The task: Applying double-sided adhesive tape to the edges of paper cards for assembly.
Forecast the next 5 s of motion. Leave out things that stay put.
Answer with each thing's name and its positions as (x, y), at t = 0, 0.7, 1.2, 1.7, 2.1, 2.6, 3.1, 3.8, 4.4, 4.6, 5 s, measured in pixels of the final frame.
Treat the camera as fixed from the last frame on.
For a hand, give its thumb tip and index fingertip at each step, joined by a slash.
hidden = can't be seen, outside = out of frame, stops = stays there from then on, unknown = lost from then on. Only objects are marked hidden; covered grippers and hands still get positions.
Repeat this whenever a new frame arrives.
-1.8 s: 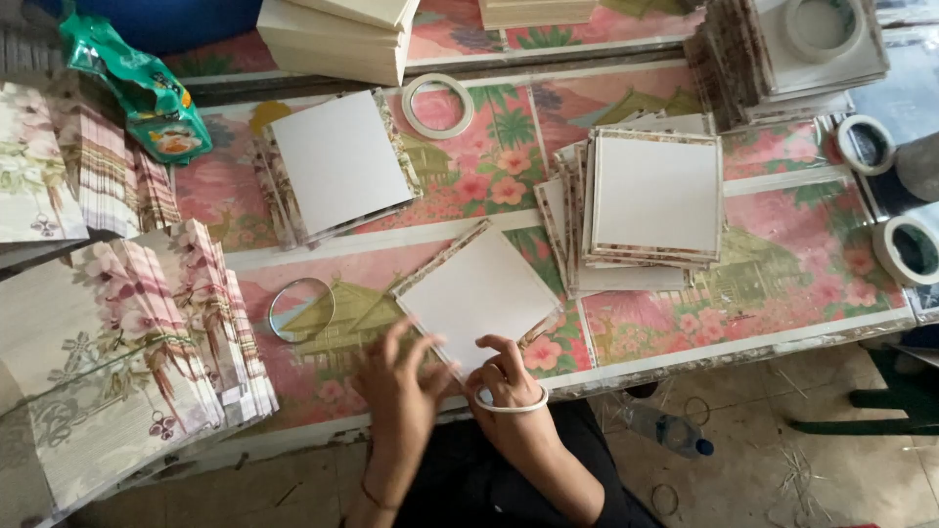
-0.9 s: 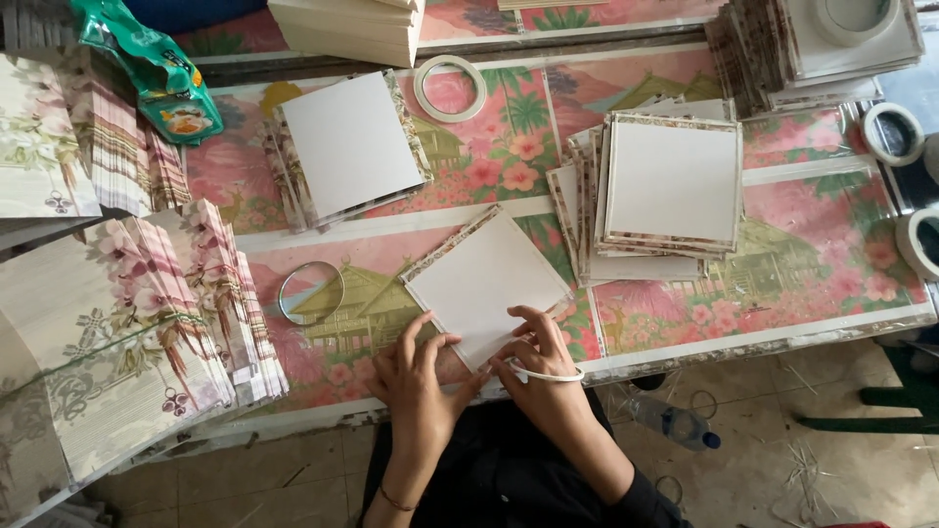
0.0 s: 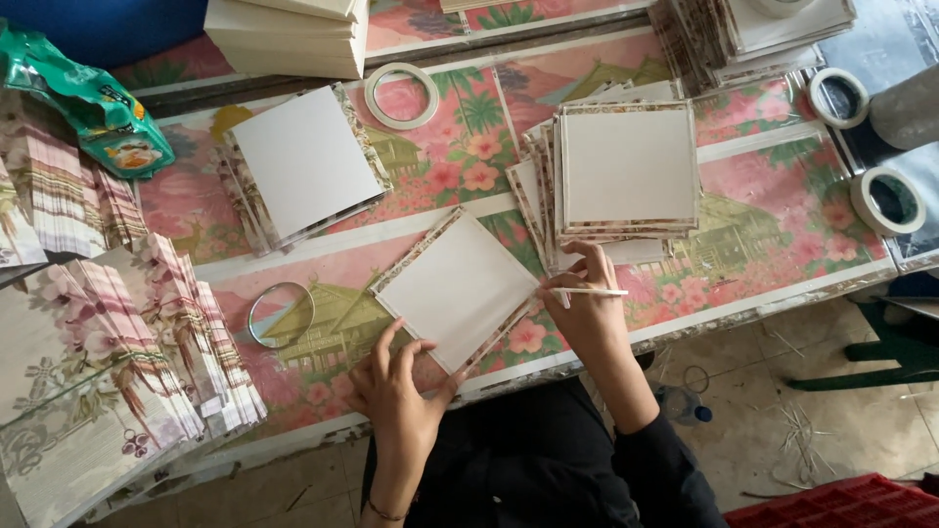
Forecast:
white card with floral edges: (456, 290) (436, 294) (441, 292) (475, 347) (609, 236) (630, 166) stops
white card with floral edges: (305, 160) (305, 160) (305, 160) (305, 160) (305, 160) (348, 196) (453, 291) (456, 288) (455, 290) (456, 289) (464, 285)
thin, nearly empty tape roll: (588, 292) (557, 352) (569, 385) (601, 417) (740, 302) (734, 281) (542, 378) (491, 375) (601, 329) (600, 326) (579, 352)
left hand: (461, 376)/(436, 357) (481, 339)/(465, 313) (503, 344)/(481, 313) (538, 429)/(506, 349) (429, 300)/(384, 252) (400, 290)/(368, 242) (423, 354)/(417, 336) (420, 365)/(419, 358) (427, 370)/(418, 364) (428, 371)/(417, 365) (410, 347)/(395, 334)
right hand: (544, 288)/(547, 290) (508, 342)/(514, 337) (521, 358)/(520, 359) (541, 401)/(563, 379) (687, 281)/(701, 290) (679, 213)/(717, 196) (473, 361)/(477, 354) (446, 368)/(448, 370) (544, 322)/(553, 324) (543, 318)/(550, 318) (534, 339)/(536, 340)

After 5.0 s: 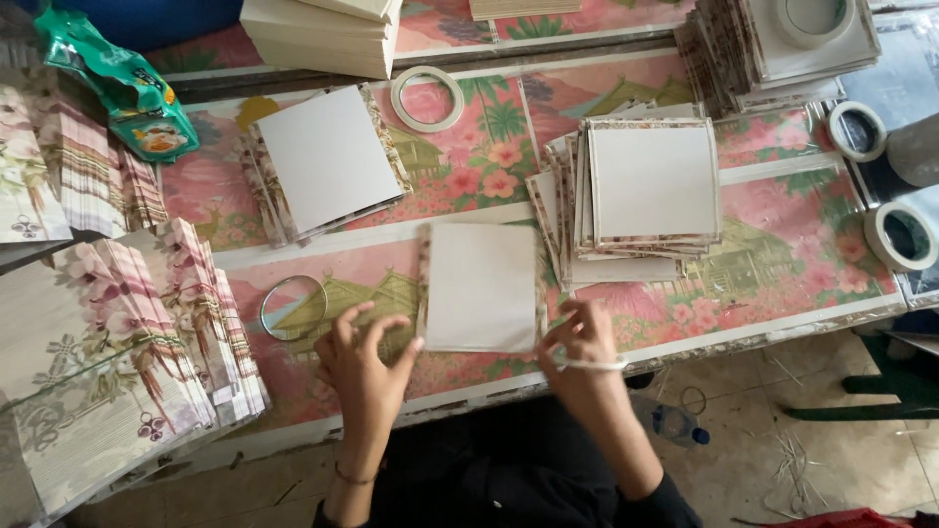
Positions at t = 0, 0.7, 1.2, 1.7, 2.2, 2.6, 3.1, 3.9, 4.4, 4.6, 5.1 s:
thin, nearly empty tape roll: (590, 362) (543, 402) (536, 382) (619, 312) (590, 348) (513, 400) (543, 397) (620, 324) (611, 316) (602, 337) (517, 393)
left hand: (422, 345)/(407, 331) (463, 378)/(452, 359) (469, 378)/(453, 360) (470, 376)/(454, 360) (433, 348)/(409, 322) (459, 367)/(447, 348) (469, 385)/(446, 348) (472, 383)/(446, 351) (467, 386)/(448, 353) (432, 356)/(404, 323) (463, 365)/(451, 349)
right hand: (545, 346)/(547, 347) (487, 379)/(493, 376) (481, 361)/(488, 358) (559, 297)/(566, 297) (562, 333)/(560, 338) (463, 381)/(461, 378) (485, 376)/(491, 376) (557, 310)/(565, 306) (557, 303)/(571, 301) (568, 324)/(563, 333) (470, 374)/(478, 381)

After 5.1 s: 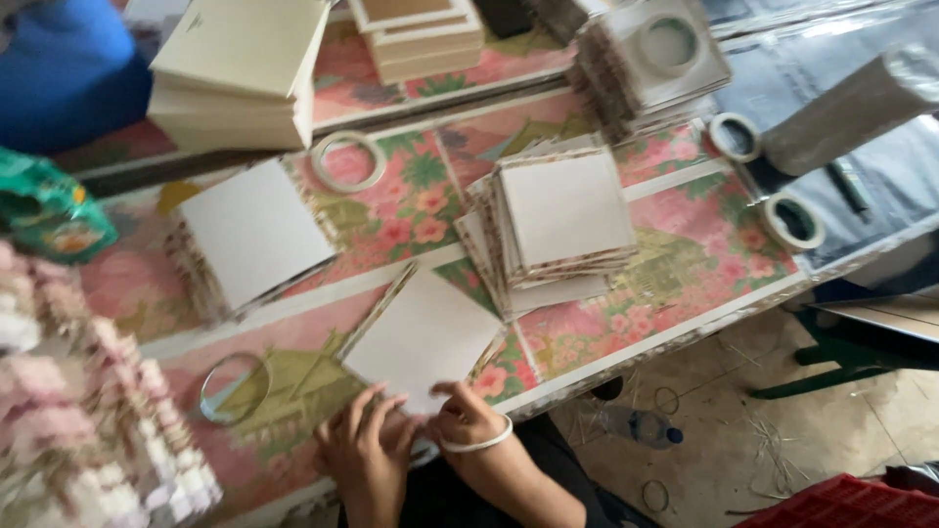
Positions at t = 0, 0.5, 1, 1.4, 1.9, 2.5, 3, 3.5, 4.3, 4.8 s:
white card with floral edges: (423, 339) (416, 345) (418, 345) (399, 332) (418, 354) (426, 386) (427, 386) (426, 383) (445, 373) (447, 372)
thin, nearly empty tape roll: (475, 436) (503, 431) (494, 410) (540, 353) (472, 463) (493, 441) (501, 438) (503, 432) (518, 433) (534, 476)
left hand: (419, 417)/(405, 403) (431, 433)/(402, 402) (448, 423)/(400, 402) (446, 424)/(404, 404) (408, 416)/(390, 398) (405, 464)/(391, 441) (408, 468)/(389, 444) (407, 468)/(388, 444) (465, 432)/(460, 389) (471, 432)/(456, 389)
right hand: (426, 425)/(435, 430) (452, 420)/(457, 418) (451, 409)/(454, 410) (501, 336)/(501, 309) (433, 514)/(435, 506) (459, 450)/(461, 446) (471, 438)/(469, 430) (472, 433)/(477, 432) (477, 430)/(483, 425) (477, 464)/(485, 470)

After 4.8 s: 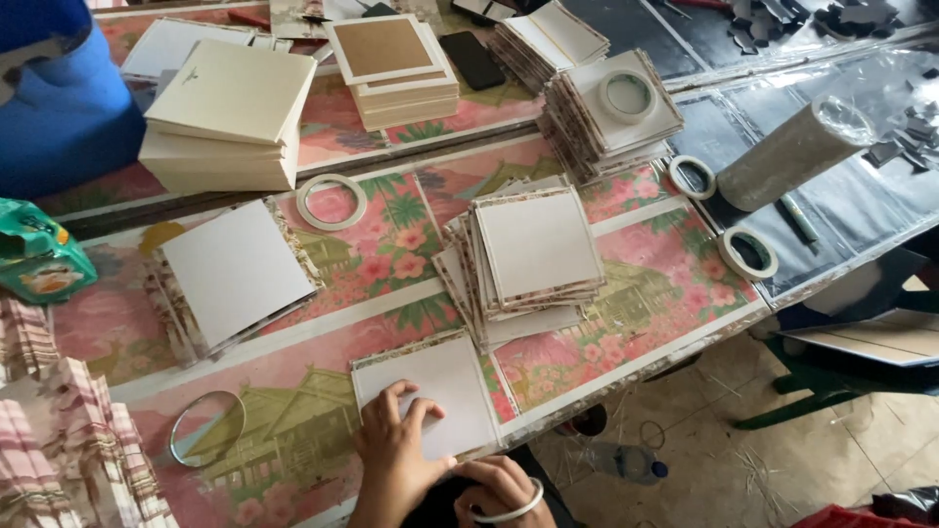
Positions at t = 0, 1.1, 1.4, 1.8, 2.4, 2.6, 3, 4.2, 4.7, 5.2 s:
thin, nearly empty tape roll: (506, 502) (689, 295) stops
narrow white tape roll: (330, 202) (330, 202) (330, 202) (362, 230) (433, 458) (427, 479) (444, 483) (414, 493) (417, 488) (413, 472)
white tape roll: (691, 176) (688, 178) (661, 217) (651, 227) stops
left hand: (451, 466)/(435, 422) (465, 479)/(442, 418) (379, 295)/(375, 264) (366, 246)/(359, 248) (412, 463)/(412, 450) (430, 476)/(434, 463) (432, 494)/(422, 476) (433, 493)/(430, 483) (431, 483)/(427, 475) (434, 481)/(439, 472)
right hand: (455, 496)/(463, 503) (686, 192)/(688, 192) (644, 246)/(679, 214) (560, 345)/(575, 311) (477, 444)/(464, 461) (464, 469)/(458, 482) (469, 487)/(469, 504) (447, 496)/(452, 514) (448, 486)/(449, 509) (463, 482)/(452, 498)

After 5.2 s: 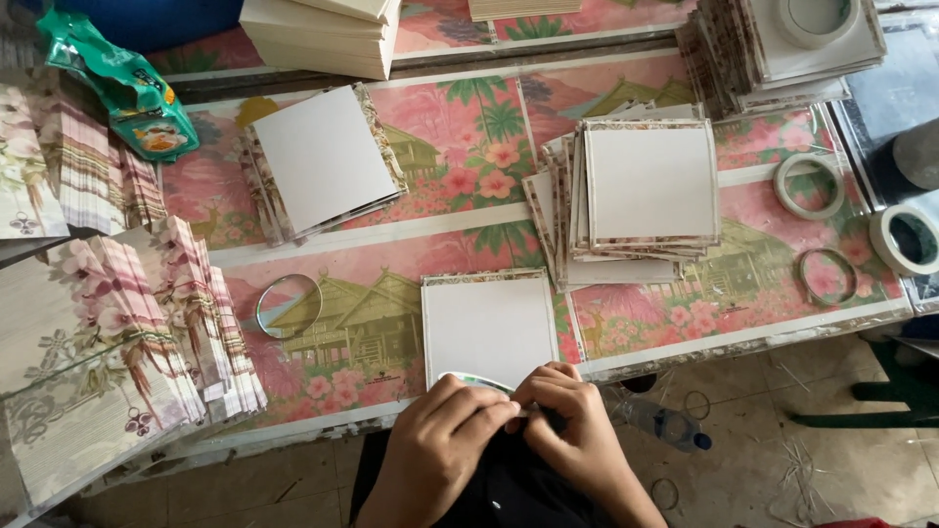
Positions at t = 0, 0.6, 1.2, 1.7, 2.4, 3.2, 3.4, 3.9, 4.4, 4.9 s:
white card with floral edges: (489, 336) (489, 336) (489, 336) (489, 336) (489, 336) (489, 336) (489, 336) (489, 336) (494, 338) (461, 325)
narrow white tape roll: (486, 395) (488, 390) (487, 376) (560, 396) (571, 391) (580, 400) (583, 411) (591, 443) (672, 454) (652, 433)
left hand: (508, 409)/(514, 402) (516, 413)/(522, 404) (495, 400)/(496, 387) (529, 408)/(527, 406) (536, 407)/(530, 390) (533, 403)/(519, 380) (525, 405)/(522, 386) (529, 407)/(535, 398) (527, 376)/(510, 320) (492, 368)/(486, 339)
right hand: (529, 415)/(516, 427) (523, 412)/(521, 425) (563, 409)/(521, 368) (632, 369)/(567, 322) (621, 380)/(581, 329) (625, 404)/(601, 348) (591, 442)/(572, 394) (537, 456)/(526, 413) (584, 396)/(588, 390) (572, 382)/(570, 378)

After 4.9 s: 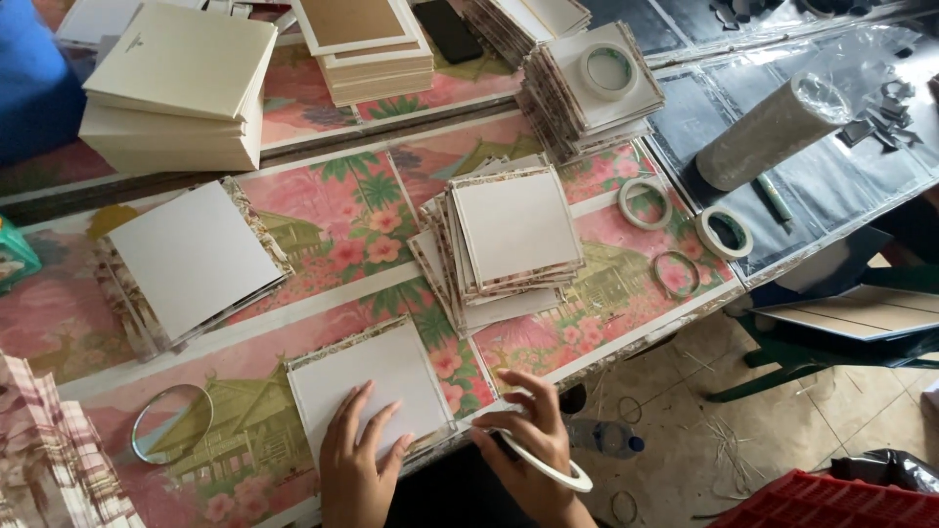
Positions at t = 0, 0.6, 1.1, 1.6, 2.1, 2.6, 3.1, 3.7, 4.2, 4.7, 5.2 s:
white card with floral edges: (371, 396) (368, 399) (369, 399) (369, 399) (370, 399) (374, 399) (375, 398) (480, 315) (515, 235) stops
white card with floral edges: (195, 260) (195, 260) (195, 260) (195, 260) (195, 260) (195, 260) (195, 260) (195, 260) (255, 293) (365, 372) (362, 366)
narrow white tape roll: (543, 458) (533, 443) (513, 448) (495, 449) (516, 439) (514, 443) (558, 479) (616, 366) (632, 299) (461, 457) (409, 450)
left hand: (408, 432)/(397, 404) (395, 437)/(393, 418) (405, 435)/(392, 419) (412, 441)/(393, 420) (412, 446)/(392, 420) (440, 430)/(417, 408) (452, 423)/(416, 390) (368, 382)/(314, 334) (316, 360)/(287, 332) (332, 445)/(330, 426) (328, 453)/(327, 449)
right hand: (476, 427)/(475, 423) (466, 424)/(474, 420) (444, 438)/(454, 438) (426, 443)/(437, 441) (457, 424)/(464, 423) (463, 425)/(464, 421) (499, 435)/(499, 439) (557, 339)/(579, 317) (580, 253)/(598, 235) (390, 445)/(394, 438) (348, 452)/(351, 452)

